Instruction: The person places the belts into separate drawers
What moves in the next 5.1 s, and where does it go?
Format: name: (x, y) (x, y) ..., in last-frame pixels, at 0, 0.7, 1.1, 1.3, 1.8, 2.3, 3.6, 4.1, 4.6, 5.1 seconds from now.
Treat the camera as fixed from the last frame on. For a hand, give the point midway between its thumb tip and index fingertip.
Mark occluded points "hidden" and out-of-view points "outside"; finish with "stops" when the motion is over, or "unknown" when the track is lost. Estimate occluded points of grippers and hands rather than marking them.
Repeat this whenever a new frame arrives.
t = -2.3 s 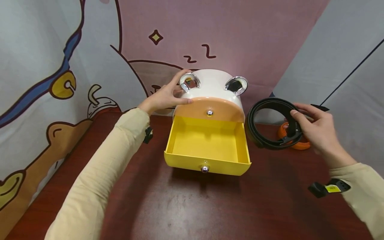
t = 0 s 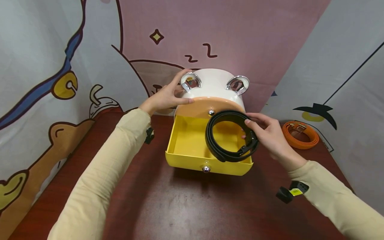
coiled black belt: (232, 136) (224, 138) (219, 140) (218, 139) (217, 138) (216, 140) (217, 143) stops
right hand: (249, 117) (239, 120) (232, 122) (231, 122) (231, 123) (229, 126) (228, 135) (225, 142) (218, 154) (213, 167)

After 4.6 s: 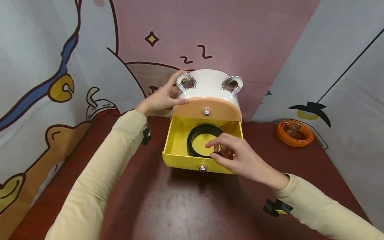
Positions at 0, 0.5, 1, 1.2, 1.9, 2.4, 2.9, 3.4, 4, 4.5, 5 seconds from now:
yellow drawer with silver knob: (205, 147) (205, 147) (205, 147) (205, 147) (205, 147) (205, 147) (206, 147) (206, 145) (205, 139) stops
right hand: (214, 153) (209, 166) (206, 173) (207, 172) (206, 172) (206, 171) (207, 170) (207, 168) (205, 156) (207, 157) (206, 151)

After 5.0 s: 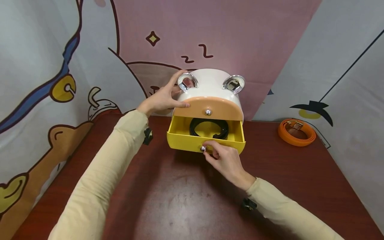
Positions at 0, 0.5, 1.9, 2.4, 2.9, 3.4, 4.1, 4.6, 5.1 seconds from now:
yellow drawer with silver knob: (206, 136) (207, 134) (207, 129) stops
right hand: (208, 150) (208, 147) (209, 133) (210, 131) stops

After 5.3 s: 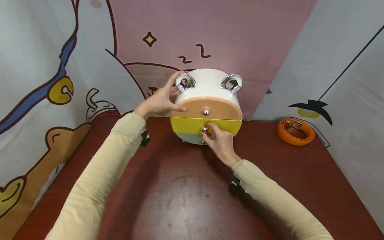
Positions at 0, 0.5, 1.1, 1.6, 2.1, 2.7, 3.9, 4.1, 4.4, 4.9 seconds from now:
right hand: (209, 129) (210, 129) (209, 128) (210, 129) (227, 130) (250, 131) (233, 144) (227, 146) (220, 145) (210, 143)

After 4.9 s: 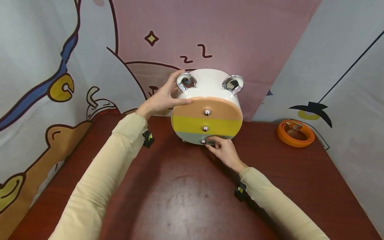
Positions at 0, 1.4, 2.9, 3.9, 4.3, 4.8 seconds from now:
pale green drawer with silver knob: (204, 139) (204, 139) (204, 141) (203, 143) (203, 146) (203, 152)
right hand: (210, 143) (207, 145) (208, 148) (207, 155) (207, 163) (208, 175)

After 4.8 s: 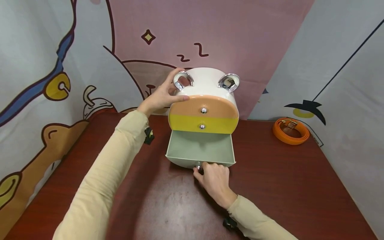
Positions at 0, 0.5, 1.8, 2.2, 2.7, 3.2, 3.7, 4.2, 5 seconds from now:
right hand: (205, 172) (205, 180) (213, 157) (217, 152) (225, 146) (242, 142) (258, 138) (273, 133) (292, 129)

